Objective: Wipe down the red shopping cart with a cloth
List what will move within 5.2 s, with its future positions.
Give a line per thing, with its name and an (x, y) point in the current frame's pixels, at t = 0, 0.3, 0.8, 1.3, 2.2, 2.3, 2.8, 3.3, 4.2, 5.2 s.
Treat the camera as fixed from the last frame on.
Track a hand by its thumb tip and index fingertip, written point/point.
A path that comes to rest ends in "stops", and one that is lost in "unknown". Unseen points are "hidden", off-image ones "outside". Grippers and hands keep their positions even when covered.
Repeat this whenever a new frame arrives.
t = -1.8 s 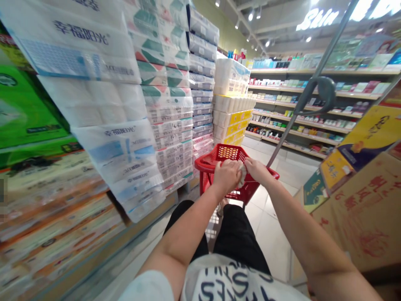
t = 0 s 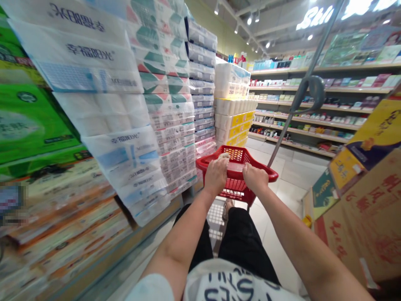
small white cloth: (224, 156) (234, 161) (221, 163) (233, 161) (223, 161) (230, 161) (225, 159) (233, 161) (210, 157) hidden
left hand: (225, 169)/(228, 160) (231, 170)/(235, 163) (227, 170)/(229, 161) (231, 173)/(236, 164) (230, 170)/(233, 162) (232, 172)/(235, 164) (233, 173)/(236, 165) (233, 174)/(238, 164) (214, 165)/(219, 160) (243, 161)/(239, 165)
right hand: (245, 167)/(247, 166) (246, 167)/(247, 167) (245, 167)/(247, 168) (245, 167)/(247, 167) (245, 167)/(247, 167) (246, 167)/(247, 167) (247, 168)/(247, 164) (248, 168)/(248, 164) (248, 168)/(247, 164) (256, 173)/(253, 169)

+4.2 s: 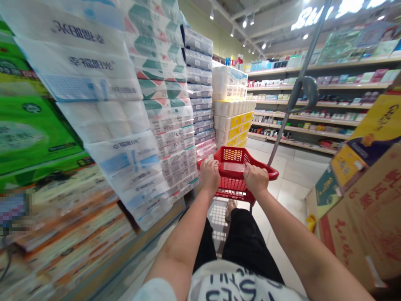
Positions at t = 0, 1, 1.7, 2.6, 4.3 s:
red shopping cart: (234, 173) (234, 173) (238, 173) (230, 169) (243, 171)
left hand: (214, 166)/(218, 162) (242, 162)/(238, 166) (243, 166)/(243, 166) (234, 162)/(235, 161) (210, 161)/(202, 151)
right hand: (247, 168)/(247, 164) (255, 173)/(252, 169) (261, 176)/(257, 169) (240, 177)/(241, 169) (223, 184)/(215, 169)

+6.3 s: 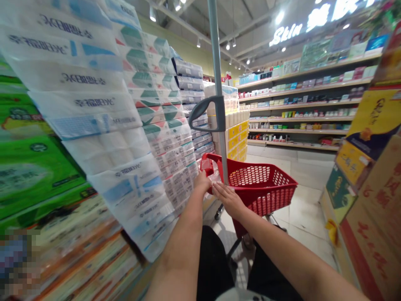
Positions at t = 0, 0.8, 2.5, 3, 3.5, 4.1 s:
small white cloth: (214, 178) (213, 184) (212, 178) (210, 180) (210, 190) hidden
right hand: (226, 199)/(214, 189) (227, 202)/(215, 191) (215, 193)/(209, 180) (211, 186)/(212, 183) (211, 187)/(211, 182) (238, 189)/(234, 187)

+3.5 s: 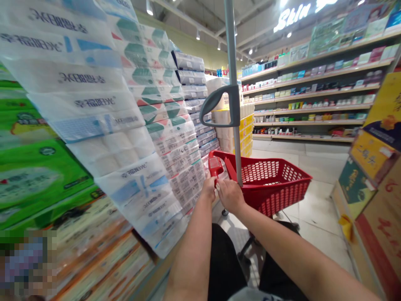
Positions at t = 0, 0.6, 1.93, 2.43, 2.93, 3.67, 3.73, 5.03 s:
red shopping cart: (262, 182) (259, 184) (253, 160) (253, 159) (253, 157) (256, 171) (255, 172) (276, 182)
small white cloth: (217, 189) hidden hidden hidden hidden (226, 180) (215, 178) hidden
right hand: (218, 186)/(218, 180) (246, 186)/(242, 184) unknown

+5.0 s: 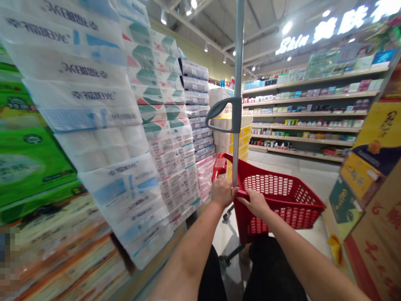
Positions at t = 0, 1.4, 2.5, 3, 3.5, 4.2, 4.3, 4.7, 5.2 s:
small white cloth: hidden hidden hidden hidden (221, 179) (224, 185) (227, 177) (238, 142) (230, 163)
left hand: (238, 185)/(229, 185) (227, 185)/(227, 183) (222, 189)/(224, 181) (228, 192)/(228, 185) (227, 192)/(230, 186) (227, 192)/(220, 179) (232, 195)/(223, 178) (221, 181)/(222, 180) (223, 182)/(224, 188)
right hand: (238, 196)/(244, 196) (243, 191)/(243, 195) (242, 192)/(243, 196) (243, 193)/(241, 192) (241, 170)/(243, 161) (231, 183)/(227, 172) (229, 188)/(226, 174) (239, 151)/(237, 140) (234, 169)/(226, 163)

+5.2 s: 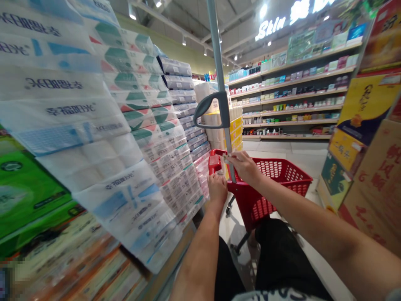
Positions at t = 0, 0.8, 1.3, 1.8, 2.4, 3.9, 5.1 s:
small white cloth: (227, 159) (230, 185) (232, 194) (235, 200) (237, 202) (236, 214) (237, 185)
right hand: (232, 164)/(223, 159) (236, 188)/(229, 187) (238, 199)/(231, 196) (240, 204)/(233, 201) (241, 205)/(234, 201) (239, 214)/(231, 211) (243, 187)/(236, 181)

